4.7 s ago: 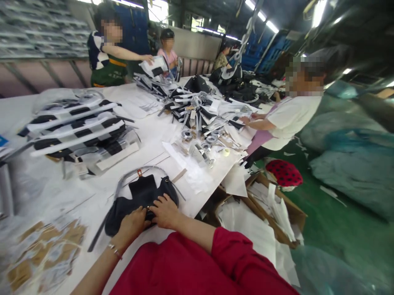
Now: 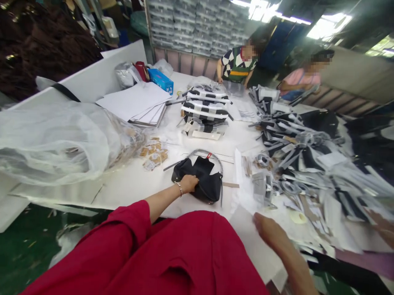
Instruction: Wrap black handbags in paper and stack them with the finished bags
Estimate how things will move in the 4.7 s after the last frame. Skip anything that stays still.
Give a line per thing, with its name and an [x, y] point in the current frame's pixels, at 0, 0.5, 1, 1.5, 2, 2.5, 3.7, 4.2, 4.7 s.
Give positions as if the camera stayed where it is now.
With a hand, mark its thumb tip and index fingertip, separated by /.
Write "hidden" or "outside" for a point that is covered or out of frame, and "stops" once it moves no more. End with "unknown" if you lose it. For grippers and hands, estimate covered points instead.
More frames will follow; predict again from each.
white wrapping paper sheet: [254, 242] [215, 157] [201, 170] [202, 170] [201, 171] [200, 173] hidden hidden [199, 172]
left hand: [193, 190]/[197, 183] [186, 160]/[195, 169] [185, 160]/[187, 162] [183, 169]/[184, 164] [183, 171]/[188, 154] [191, 188]/[199, 183] unknown
right hand: [256, 222]/[253, 225] [228, 166]/[231, 164] [220, 180]/[222, 184] [219, 175]/[227, 166] [195, 191]/[201, 176] [195, 192]/[199, 179] unknown

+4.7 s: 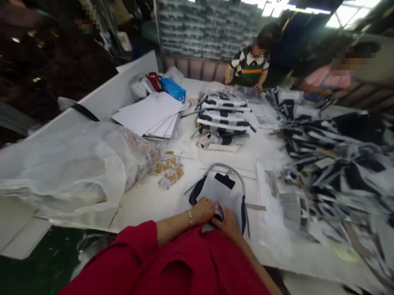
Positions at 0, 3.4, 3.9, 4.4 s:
white wrapping paper sheet: [220, 195] hidden hidden [215, 204]

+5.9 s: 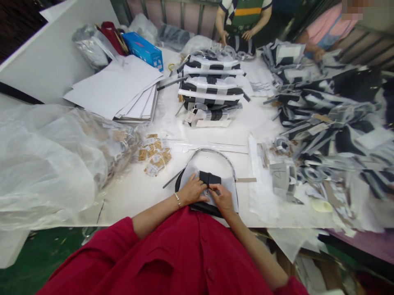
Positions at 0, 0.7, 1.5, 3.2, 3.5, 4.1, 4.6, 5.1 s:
black handbag: [208, 193] [206, 195] [204, 195] [202, 194] [210, 197] [208, 195] [215, 174] [213, 171]
white wrapping paper sheet: [209, 191] [207, 191] [204, 191] [199, 189] [211, 196] [209, 191] [216, 170] [214, 169]
left hand: [208, 202]/[205, 190] [200, 201]/[201, 201] [199, 205]/[202, 205] [186, 199]/[202, 204] [178, 196]/[191, 187] [187, 179]/[185, 178] [195, 169]/[197, 156] [192, 175]/[197, 173]
right hand: [211, 190]/[209, 189] [206, 199]/[202, 196] [205, 198]/[203, 201] [203, 202]/[205, 201] [230, 203]/[232, 198] [231, 196]/[232, 196] [236, 181]/[245, 172] [230, 190]/[226, 181]

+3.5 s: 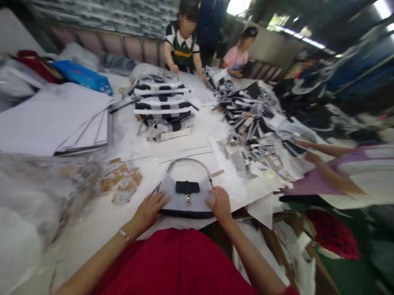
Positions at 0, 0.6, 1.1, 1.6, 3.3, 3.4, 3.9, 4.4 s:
black handbag: [187, 200] [184, 198] [184, 177] stops
white wrapping paper sheet: [187, 198] [184, 195] [184, 172] stops
left hand: [155, 215]/[166, 199] [160, 192]/[158, 193] [165, 178]/[164, 166] [165, 186]/[169, 183] [192, 216]/[194, 218] [193, 216]/[194, 218] [193, 220]/[194, 219] [194, 222]/[195, 220]
right hand: [205, 198]/[206, 192] [204, 191]/[206, 192] [204, 176]/[209, 166] [203, 187]/[197, 180] [231, 238]/[228, 238] [237, 224]/[233, 225] [231, 195]/[231, 193] [237, 181]/[235, 183]

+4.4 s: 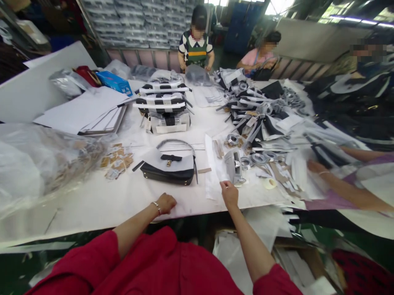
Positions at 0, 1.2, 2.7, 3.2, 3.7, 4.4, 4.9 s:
narrow white paper strip: hidden hidden hidden hidden hidden [200, 193] [193, 211]
left hand: [168, 211]/[170, 210] [168, 208]/[172, 209] [202, 205]/[199, 198] [200, 193]/[198, 198] [198, 188]/[193, 191] [196, 192]/[198, 199] [197, 206]/[194, 206]
right hand: [223, 182]/[221, 185] [215, 174]/[215, 175] [210, 202]/[211, 205] [199, 200]/[199, 198] [250, 274]/[233, 254] [197, 195]/[203, 200] [200, 189]/[199, 194]

